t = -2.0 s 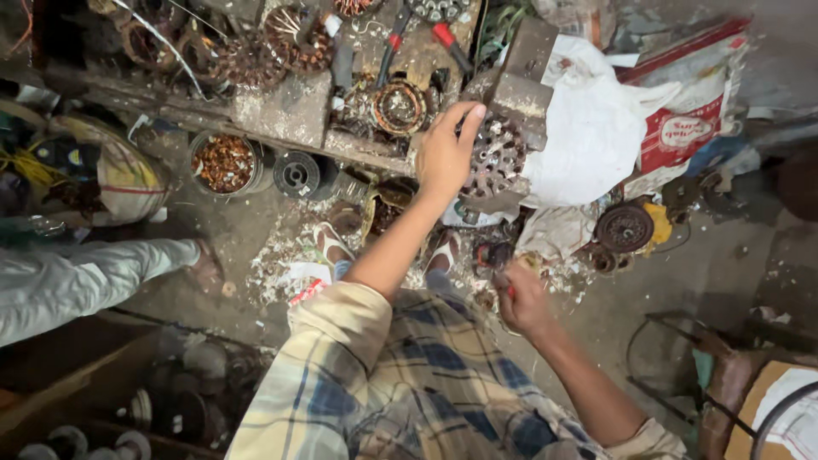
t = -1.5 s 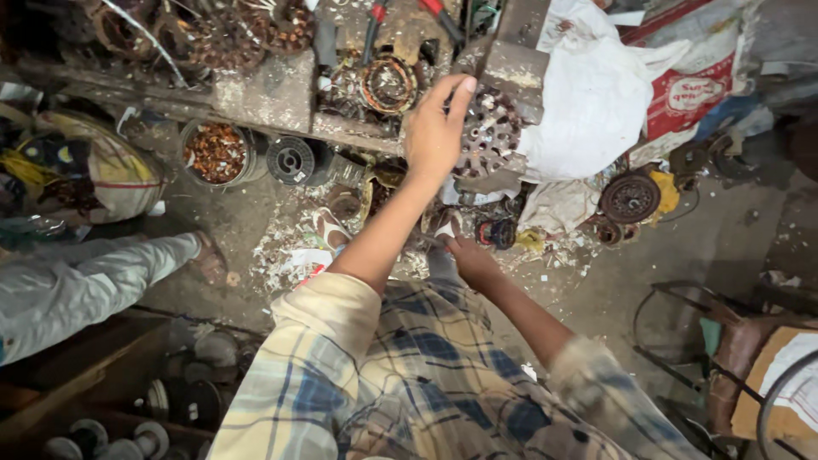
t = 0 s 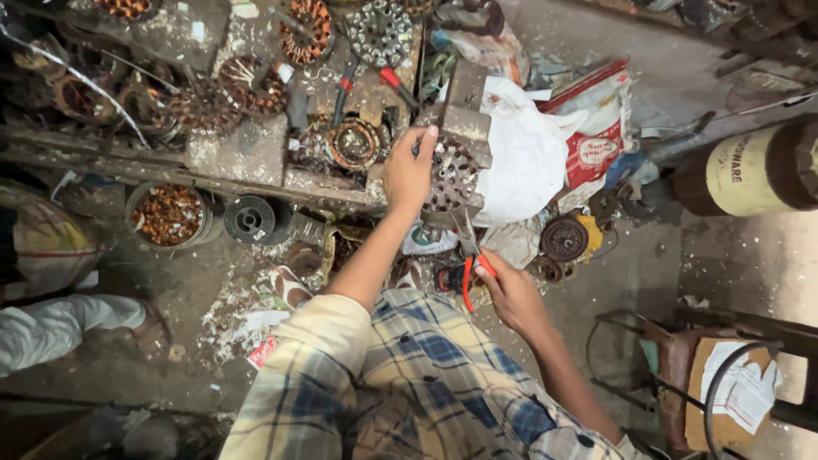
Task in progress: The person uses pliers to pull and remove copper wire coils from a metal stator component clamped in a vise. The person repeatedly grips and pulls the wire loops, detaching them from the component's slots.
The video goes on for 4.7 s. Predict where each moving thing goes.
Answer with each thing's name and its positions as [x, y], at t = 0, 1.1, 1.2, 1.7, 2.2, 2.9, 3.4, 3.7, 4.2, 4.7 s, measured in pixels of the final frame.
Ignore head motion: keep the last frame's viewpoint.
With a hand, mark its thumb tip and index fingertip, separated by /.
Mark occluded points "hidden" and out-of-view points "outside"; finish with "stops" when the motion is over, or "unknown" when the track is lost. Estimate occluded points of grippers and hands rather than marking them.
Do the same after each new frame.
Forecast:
orange-handled long-nose pliers: [473, 258] [470, 243] [470, 244] [476, 244] [460, 234] [470, 251] [469, 266] [469, 274] [462, 256] [464, 246]
left hand: [433, 132]/[428, 135] [437, 129]/[432, 133] [437, 131]/[433, 132] [434, 127]/[433, 129] [425, 129]/[423, 128] [423, 128]/[419, 127] [412, 133]/[411, 135] [423, 129]/[413, 141] [428, 125]/[427, 127] [420, 128]/[421, 128]
right hand: [479, 271]/[478, 249] [461, 258]/[467, 256] [466, 259]/[474, 247] [481, 243]/[469, 248] [455, 238]/[458, 227] [461, 253]/[458, 247] [439, 299]/[436, 291] [465, 284]/[464, 283] [460, 262]/[461, 264] [470, 246]/[459, 245]

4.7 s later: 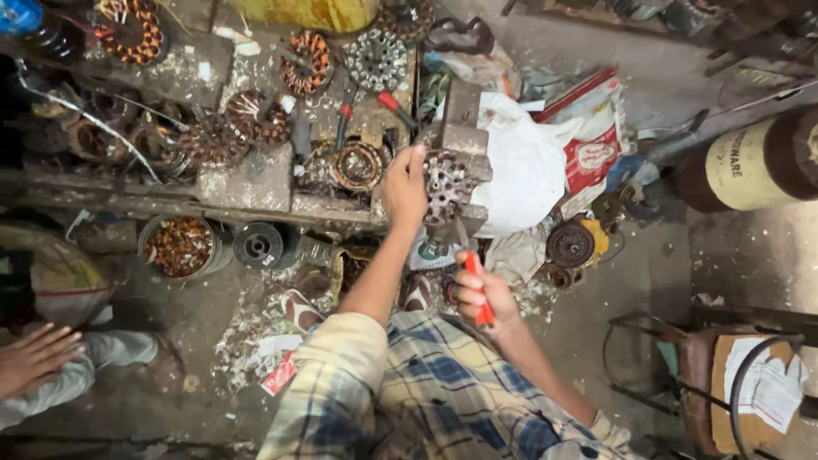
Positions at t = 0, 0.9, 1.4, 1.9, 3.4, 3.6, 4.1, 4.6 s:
orange-handled long-nose pliers: [470, 259] [478, 276] [482, 285] [473, 268] [474, 254] [480, 292] [450, 306] [475, 270]
left hand: [419, 148]/[421, 147] [412, 157]/[413, 155] [421, 155]/[413, 160] [430, 153]/[426, 149] [422, 148]/[418, 145] [422, 150]/[419, 148] [403, 162]/[402, 162] [419, 150]/[421, 145]
right hand: [477, 260]/[466, 259] [432, 315]/[428, 306] [477, 293]/[479, 289] [472, 275]/[472, 274] [465, 251]/[469, 240] [466, 286]/[469, 274] [446, 307]/[446, 300] [473, 277]/[476, 278]

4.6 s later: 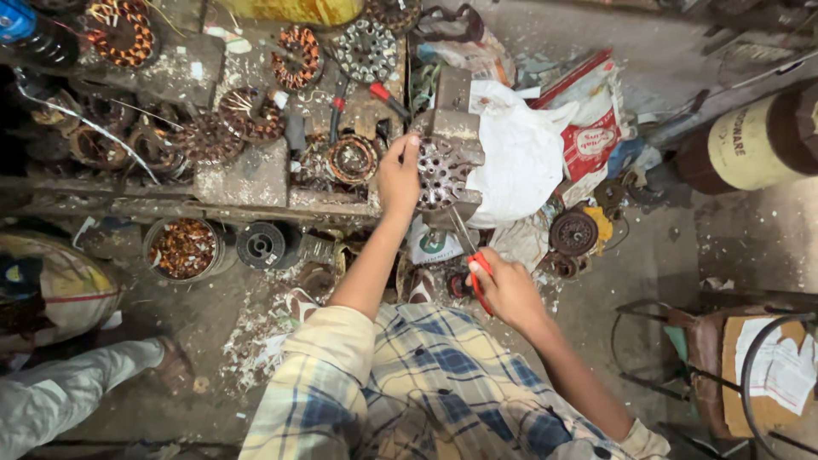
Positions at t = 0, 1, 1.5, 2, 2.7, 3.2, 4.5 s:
orange-handled long-nose pliers: [474, 257] [458, 252] [482, 261] [504, 269] [460, 242] [462, 246] [455, 246]
left hand: [414, 139]/[415, 134] [406, 146]/[411, 139] [417, 139]/[415, 132] [408, 146]/[402, 147] [413, 144]/[408, 145] [414, 140]/[410, 142] [409, 142]/[403, 142]
right hand: [472, 263]/[476, 264] [450, 255]/[452, 242] [443, 306]/[441, 295] [506, 289]/[512, 276] [492, 263]/[482, 220] [451, 268]/[458, 245] [442, 251]/[435, 252]

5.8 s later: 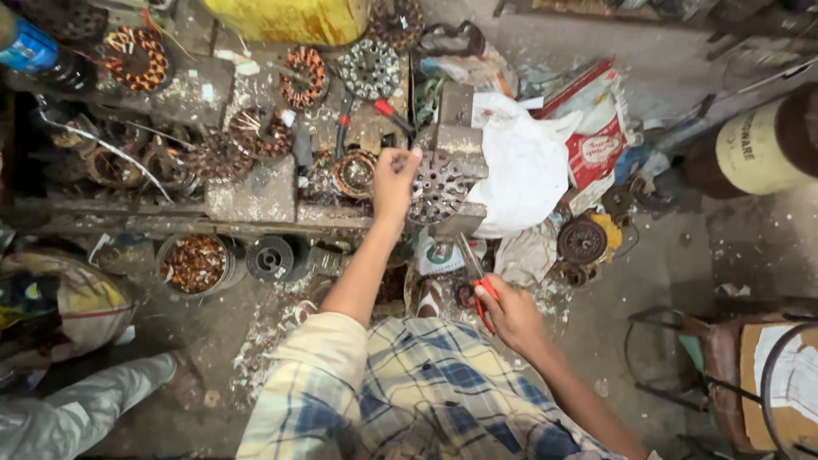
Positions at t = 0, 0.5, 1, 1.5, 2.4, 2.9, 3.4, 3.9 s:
orange-handled long-nose pliers: [481, 280] [469, 249] [474, 253] [447, 248] [470, 308] [482, 271] [462, 266] [457, 259]
left hand: [416, 153]/[410, 156] [422, 152]/[418, 151] [412, 153]/[409, 151] [406, 153]/[402, 150] [399, 172]/[402, 174] [403, 162]/[406, 173] [411, 161]/[413, 158] [410, 161]/[412, 157]
right hand: [478, 288]/[482, 288] [467, 260]/[472, 270] [477, 252]/[473, 244] [442, 256]/[447, 254] [465, 311]/[467, 313] [483, 281]/[481, 281] [464, 270]/[453, 278] [460, 265]/[451, 274]

